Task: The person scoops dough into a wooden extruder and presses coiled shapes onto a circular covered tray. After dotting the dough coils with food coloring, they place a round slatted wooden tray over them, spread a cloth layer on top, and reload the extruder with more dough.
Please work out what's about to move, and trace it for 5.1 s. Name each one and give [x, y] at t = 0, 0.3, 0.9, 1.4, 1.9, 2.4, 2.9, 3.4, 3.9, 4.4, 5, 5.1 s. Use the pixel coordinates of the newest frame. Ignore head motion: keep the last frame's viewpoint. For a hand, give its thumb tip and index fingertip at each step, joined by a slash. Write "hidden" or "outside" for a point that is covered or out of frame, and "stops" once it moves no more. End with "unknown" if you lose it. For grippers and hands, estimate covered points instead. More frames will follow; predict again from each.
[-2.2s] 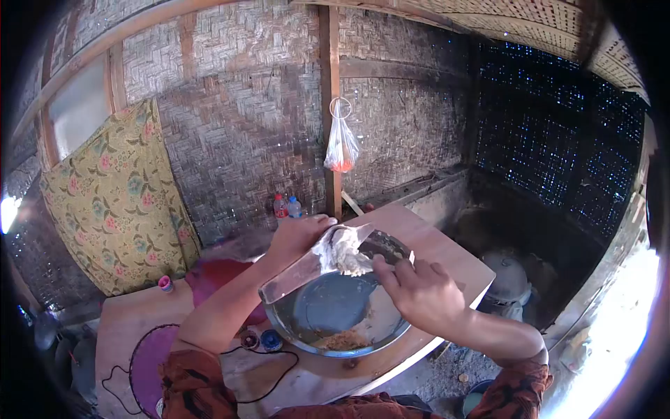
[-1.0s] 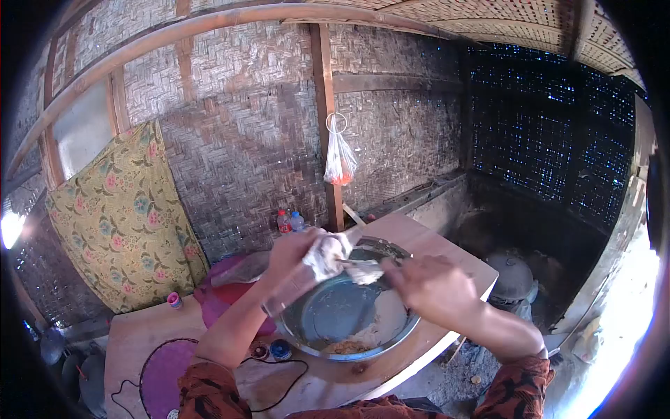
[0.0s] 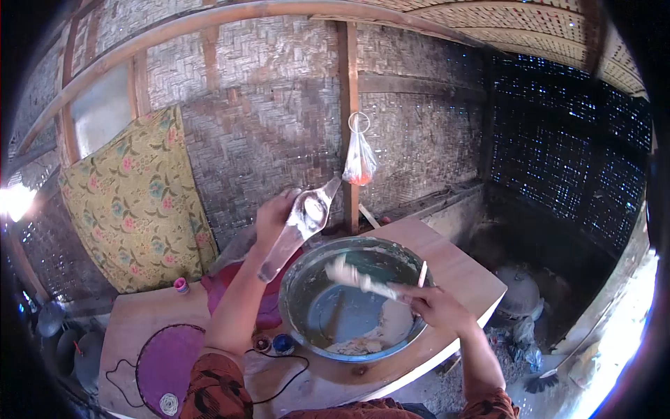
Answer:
wooden extruder base with brass barrel: [310, 213] [199, 198] [191, 349] [137, 369] [113, 369] [118, 360] [109, 361] [103, 359] [118, 365] [117, 347] [110, 339] [108, 340]
wooden extruder plunger: [237, 251] [237, 251] [274, 308] [158, 345] [152, 340] [142, 337] [127, 347] [123, 345] [134, 352] [134, 334] [127, 328] [125, 330]
dough knife with wooden handle: [377, 287] [417, 309] stops
left hand: [309, 210]/[303, 201] [212, 204]/[212, 196] [198, 346]/[199, 337] [144, 387]/[148, 371] [112, 384]/[118, 354] [88, 320]/[95, 312] [83, 332]/[86, 328] [78, 331]/[81, 326] [91, 336]/[95, 335] [91, 326]/[96, 322] [85, 317]/[88, 315] [82, 318]/[86, 316]
right hand: [405, 298]/[395, 284] [359, 304]/[352, 289] [242, 315]/[239, 305] [139, 376]/[129, 329] [140, 380]/[151, 388] [131, 347]/[149, 375] [116, 354]/[133, 367] [110, 351]/[125, 367] [127, 360]/[142, 373] [118, 333]/[133, 350] [114, 328]/[130, 342] [113, 331]/[129, 346]

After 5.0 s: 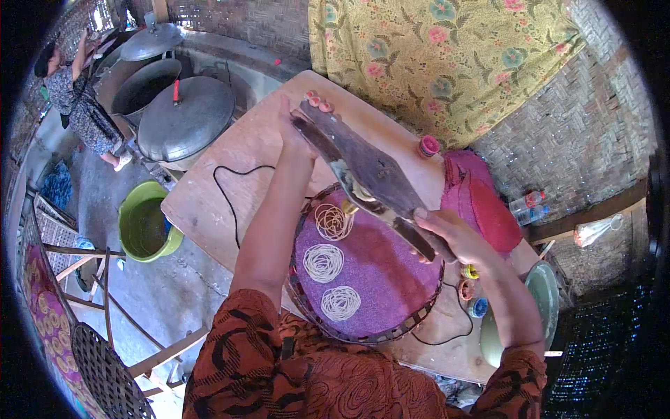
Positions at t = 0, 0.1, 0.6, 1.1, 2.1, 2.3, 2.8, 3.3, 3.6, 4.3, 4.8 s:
wooden extruder base with brass barrel: [357, 195] [349, 193] [349, 203] [383, 187] [389, 184] [381, 181] [420, 190] [433, 187] [424, 195] [444, 202] [451, 220]
wooden extruder plunger: [377, 175] [370, 174] [361, 184] [395, 169] [404, 174] [393, 169] [431, 176] [444, 176] [436, 183] [457, 192] [462, 208]
left hand: [286, 93]/[306, 98] [278, 90]/[298, 95] [285, 106]/[303, 113] [319, 103]/[338, 110] [333, 102]/[352, 110] [330, 88]/[346, 100] [365, 105]/[384, 117] [377, 96]/[395, 110] [369, 102]/[388, 114] [402, 102]/[417, 122] [407, 126]/[424, 141]
right hand: [420, 212]/[414, 240] [410, 213]/[403, 242] [395, 214]/[394, 239] [433, 188]/[425, 222] [436, 199]/[435, 228] [421, 198]/[418, 220] [462, 193]/[456, 227] [475, 195]/[471, 229] [469, 202]/[464, 237] [484, 212]/[470, 239] [492, 228]/[480, 255]

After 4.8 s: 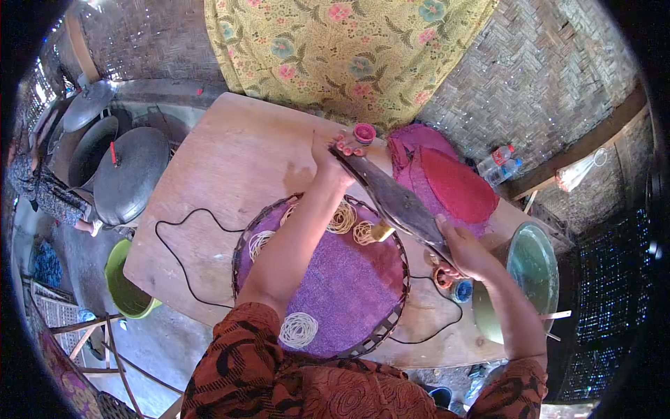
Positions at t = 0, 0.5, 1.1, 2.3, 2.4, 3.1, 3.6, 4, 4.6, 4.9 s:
wooden extruder base with brass barrel: [387, 222] [381, 217] [403, 225] [361, 223] [359, 237] [249, 360] [287, 364] [435, 360] [433, 284] [590, 308]
wooden extruder plunger: [398, 204] [396, 206] [417, 215] [397, 202] [395, 218] [258, 351] [306, 368] hidden [575, 391] [566, 301]
left hand: [316, 128]/[335, 139] [311, 125]/[330, 138] [338, 130]/[349, 145] [212, 87]/[259, 79] [249, 124]/[282, 92] [249, 325]/[257, 327] [315, 354]/[317, 341] [424, 401]/[433, 385] [442, 303]/[451, 288] [566, 336]/[583, 315]
right hand: [441, 220]/[435, 252] [433, 222]/[433, 258] [463, 216]/[440, 252] [451, 259]/[443, 216] [452, 277]/[451, 232] [394, 232]/[390, 211] [365, 355]/[359, 335] outside unknown

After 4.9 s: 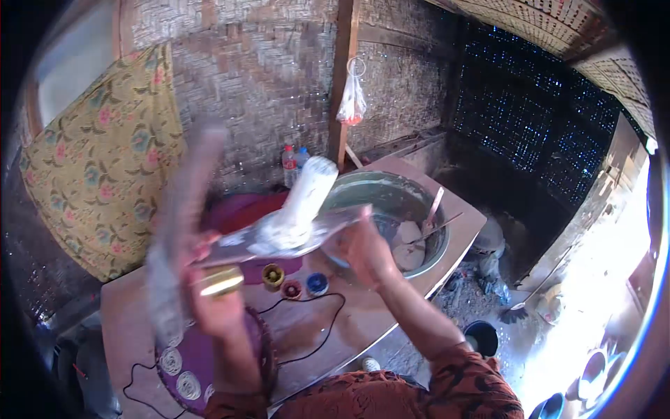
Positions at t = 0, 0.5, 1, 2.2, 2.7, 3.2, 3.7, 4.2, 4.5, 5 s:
wooden extruder base with brass barrel: [176, 246] [235, 333] [271, 344] [404, 202] [389, 180] [392, 190] [380, 196] [390, 191] [350, 187] [398, 204]
wooden extruder plunger: [285, 228] [431, 179] stops
dough knife with wooden handle: [435, 228] [424, 224] [400, 250] [434, 186] [437, 164] [429, 183] [432, 183] [436, 185] [441, 188] [424, 200]
left hand: [194, 277]/[195, 250] [253, 333]/[239, 324] [282, 322]/[267, 319] [402, 194]/[393, 181] [381, 162]/[390, 158] [390, 181]/[386, 168] [386, 190]/[373, 184] [397, 186]/[388, 177] [357, 178]/[351, 177] [398, 195]/[392, 180]
right hand: [367, 211]/[339, 218] [429, 225]/[429, 225] [413, 245]/[407, 247] [445, 191]/[434, 179] [465, 178]/[455, 162] [451, 189]/[441, 180] [453, 191]/[445, 179] [464, 189]/[453, 176] [473, 196]/[463, 181] [455, 206]/[446, 196]

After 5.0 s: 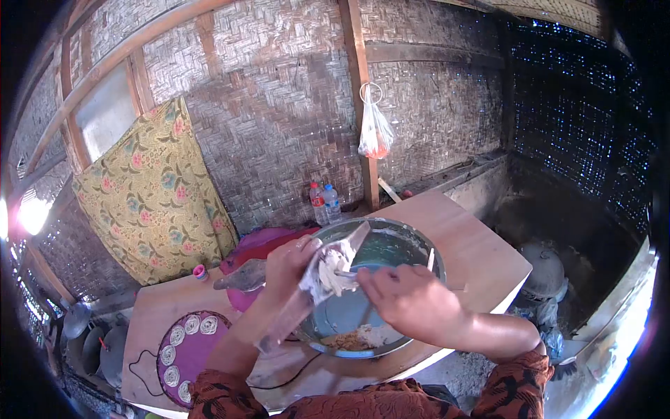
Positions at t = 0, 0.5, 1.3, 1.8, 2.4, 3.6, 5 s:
wooden extruder base with brass barrel: [325, 274] [301, 225] [189, 214] [209, 282] [186, 372] [173, 363] [179, 366]
wooden extruder plunger: [245, 277] [245, 277] [245, 277] [239, 348] [95, 326] [134, 345] [135, 347]
dough knife with wooden handle: [356, 275] [345, 274] [389, 318] stops
left hand: [328, 263]/[319, 245] [305, 218]/[297, 214] [203, 215]/[206, 207] [218, 285]/[221, 283] [196, 387]/[198, 373] [147, 303]/[159, 299] [155, 319]/[158, 315]
right hand: [389, 292]/[374, 277] [383, 292]/[366, 263] [397, 310]/[394, 305] [300, 308]/[259, 325] [165, 374]/[152, 322] [186, 348]/[188, 382] [180, 366]/[205, 377]

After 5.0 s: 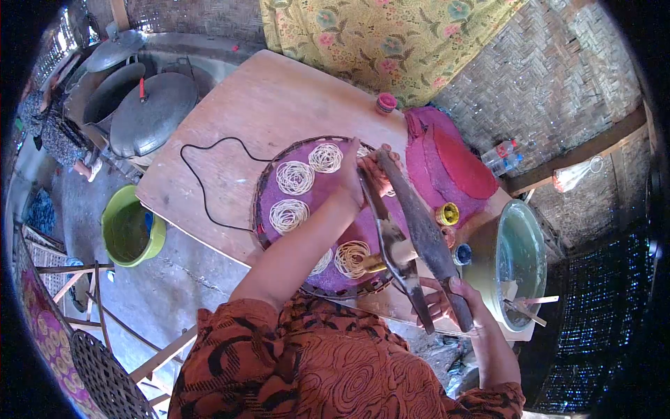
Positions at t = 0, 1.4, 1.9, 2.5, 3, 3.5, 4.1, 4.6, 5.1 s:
wooden extruder base with brass barrel: [394, 253] [351, 193] [350, 191] [357, 153] [365, 147] [360, 159] [393, 184] [407, 181] [396, 191]
wooden extruder plunger: [425, 237] [378, 176] [372, 181] [377, 138] [385, 134] [375, 146] [407, 171] [422, 169] [410, 181]
left hand: [353, 136]/[384, 146] [284, 81]/[318, 86] [299, 90]/[320, 101] [299, 73]/[320, 76] [305, 61]/[325, 67] [306, 80]/[324, 86] [340, 98]/[356, 109] [348, 89]/[366, 98] [345, 107]/[363, 116]
right hand: [452, 284]/[417, 284] [416, 212]/[405, 244] [401, 210]/[389, 236] [406, 157]/[395, 190] [417, 155]/[409, 189] [404, 167]/[400, 198] [440, 187]/[430, 223] [454, 187]/[447, 221] [439, 201]/[432, 229]

